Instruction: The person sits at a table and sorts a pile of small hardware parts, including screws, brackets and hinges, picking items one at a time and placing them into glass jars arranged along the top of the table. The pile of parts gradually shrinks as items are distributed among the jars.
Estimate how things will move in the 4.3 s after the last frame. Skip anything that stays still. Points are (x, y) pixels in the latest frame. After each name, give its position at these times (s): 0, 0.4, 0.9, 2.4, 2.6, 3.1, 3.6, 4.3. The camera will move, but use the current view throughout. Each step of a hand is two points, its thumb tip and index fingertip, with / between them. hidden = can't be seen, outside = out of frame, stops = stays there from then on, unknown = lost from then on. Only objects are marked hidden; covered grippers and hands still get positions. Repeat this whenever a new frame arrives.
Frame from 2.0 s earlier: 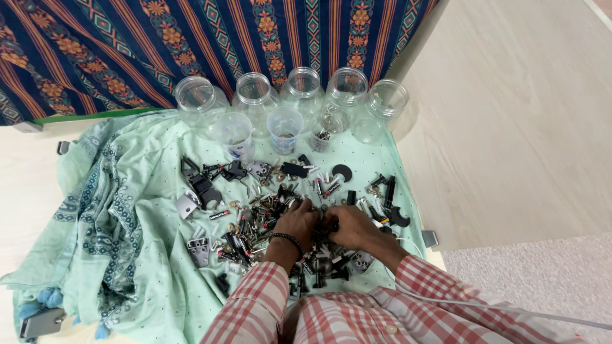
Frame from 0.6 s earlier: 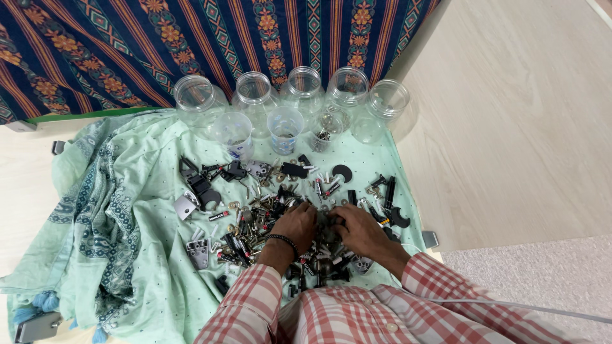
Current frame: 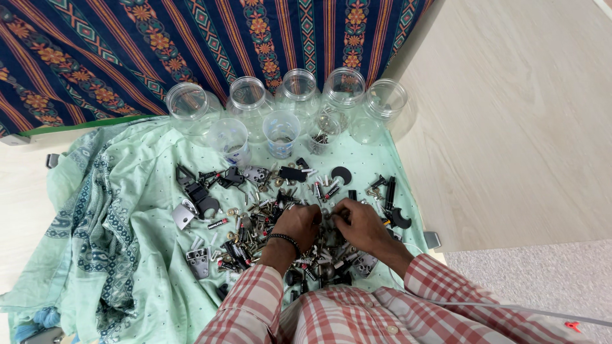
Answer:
long metal screw: (334, 214) (344, 164) (352, 94) hidden hidden hidden hidden hidden
silver screw: hidden (316, 211) (319, 199) (355, 87) hidden hidden hidden hidden
left hand: (315, 225)/(316, 220) (327, 211)/(325, 206) (335, 200)/(332, 196) (356, 92)/(359, 83) (356, 95)/(357, 87) (345, 134)/(349, 124) (310, 209)/(316, 200) (301, 234)/(307, 223)
right hand: (335, 219)/(337, 213) (341, 168)/(342, 163) (350, 103)/(352, 94) (339, 203)/(337, 197) (339, 207)/(339, 203) (317, 240)/(312, 214) (317, 234)/(320, 227) (330, 226)/(329, 217)

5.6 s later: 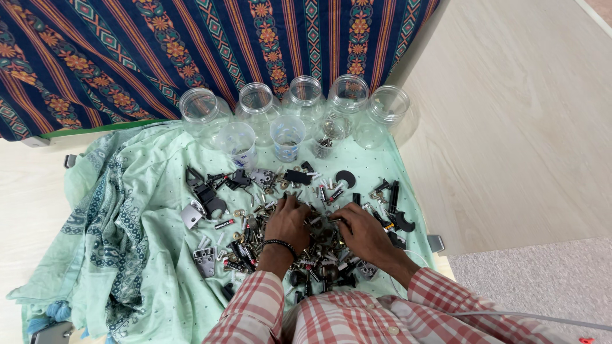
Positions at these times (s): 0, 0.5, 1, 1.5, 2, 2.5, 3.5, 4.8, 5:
flat-headed silver screw: (334, 220) (336, 217) (347, 199) (352, 140) (361, 95) hidden hidden hidden hidden
left hand: (303, 228)/(308, 212) (318, 227)/(316, 222) (329, 231)/(316, 213) (326, 224)/(324, 211) (324, 225)/(322, 213) (326, 219)/(322, 209) (304, 230)/(308, 219) (303, 223)/(302, 210) (297, 217)/(293, 210)
right hand: (340, 225)/(334, 216) (342, 222)/(338, 214) (347, 200)/(348, 201) (349, 147)/(351, 140) (356, 103)/(358, 91) (353, 113)/(350, 97) (337, 234)/(327, 215) (333, 223)/(330, 215) (333, 226)/(331, 218)

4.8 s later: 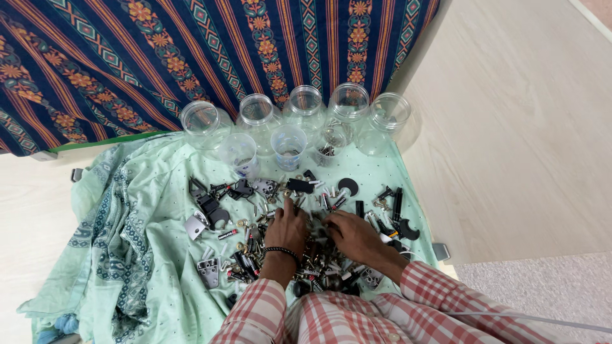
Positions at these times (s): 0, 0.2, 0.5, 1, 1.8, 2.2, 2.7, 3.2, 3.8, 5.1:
dark metal screw: hidden hidden hidden hidden hidden (341, 170) (355, 113) (352, 107) hidden hidden
left hand: (300, 230)/(299, 217) (294, 225)/(290, 218) (307, 236)/(303, 228) (310, 240)/(301, 216) (319, 216)/(318, 205) (340, 177)/(336, 173) (358, 116)/(355, 107) (354, 110)/(351, 103) (346, 165)/(346, 153) (309, 234)/(308, 228)
right hand: (330, 231)/(327, 223) (329, 233)/(327, 226) (327, 232)/(325, 225) (333, 189)/(331, 181) (340, 105)/(343, 100) (353, 132)/(352, 124) (353, 180)/(351, 174) (356, 190)/(352, 183) (338, 220)/(341, 208) (339, 235)/(334, 225)

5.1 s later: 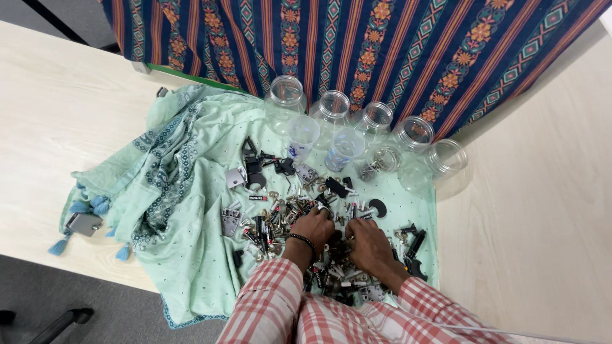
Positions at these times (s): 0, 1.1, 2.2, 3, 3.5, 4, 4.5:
small metal screw: hidden hidden hidden hidden (382, 203) (426, 152) hidden
silver screw: hidden hidden hidden hidden (342, 218) (366, 202) (404, 170)
left hand: (324, 234)/(325, 228) (321, 231)/(323, 224) (305, 224)/(309, 218) (320, 239)/(324, 234) (351, 221)/(350, 214) (381, 214)/(378, 207) (407, 172)/(399, 165)
right hand: (351, 246)/(351, 235) (367, 231)/(366, 227) (354, 231)/(352, 223) (343, 251)/(341, 244) (386, 210)/(382, 209) (426, 154)/(423, 162) (441, 154)/(427, 157)

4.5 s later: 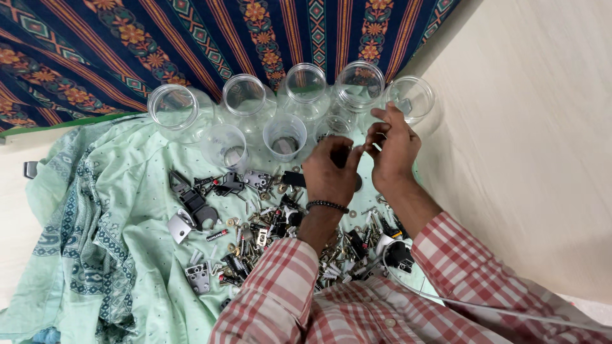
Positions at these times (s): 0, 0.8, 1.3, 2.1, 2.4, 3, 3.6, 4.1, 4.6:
thin metal screw: hidden hidden hidden hidden hidden hidden (346, 220) (365, 162) (382, 92)
dark metal screw: hidden hidden hidden hidden hidden hidden hidden (334, 220) (351, 204)
left hand: (361, 148)/(349, 143) (376, 107)/(370, 93) (333, 206)/(328, 197) (294, 264)/(302, 258) (295, 266)/(301, 259) (316, 275)/(321, 259) (313, 262)/(314, 247) (344, 221)/(340, 218) (358, 208)/(353, 209)
right hand: (391, 107)/(376, 115) (385, 150)/(368, 158) (339, 189)/(331, 191) (329, 278)/(325, 261) (332, 272)/(334, 263) (337, 270)/(334, 258) (348, 227)/(350, 226) (371, 165)/(367, 162) (386, 100)/(386, 89)

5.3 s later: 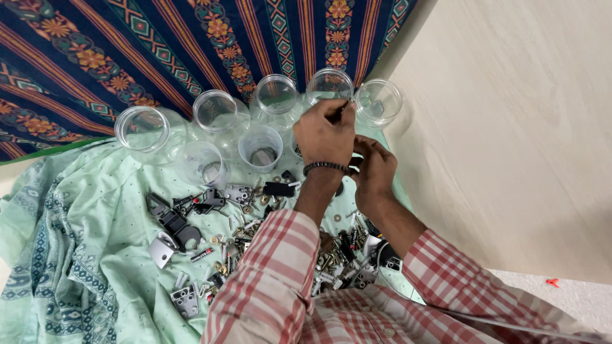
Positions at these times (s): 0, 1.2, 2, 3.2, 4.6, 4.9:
left hand: (351, 104)/(345, 104) (315, 249)/(296, 240) (297, 262)/(300, 247) (310, 257)/(305, 249) (337, 114)/(332, 111) (341, 100)/(337, 89)
right hand: (362, 144)/(351, 139) (320, 211)/(316, 209) (356, 246)/(340, 234) (337, 270)/(332, 255) (351, 161)/(344, 160) (336, 198)/(334, 197)

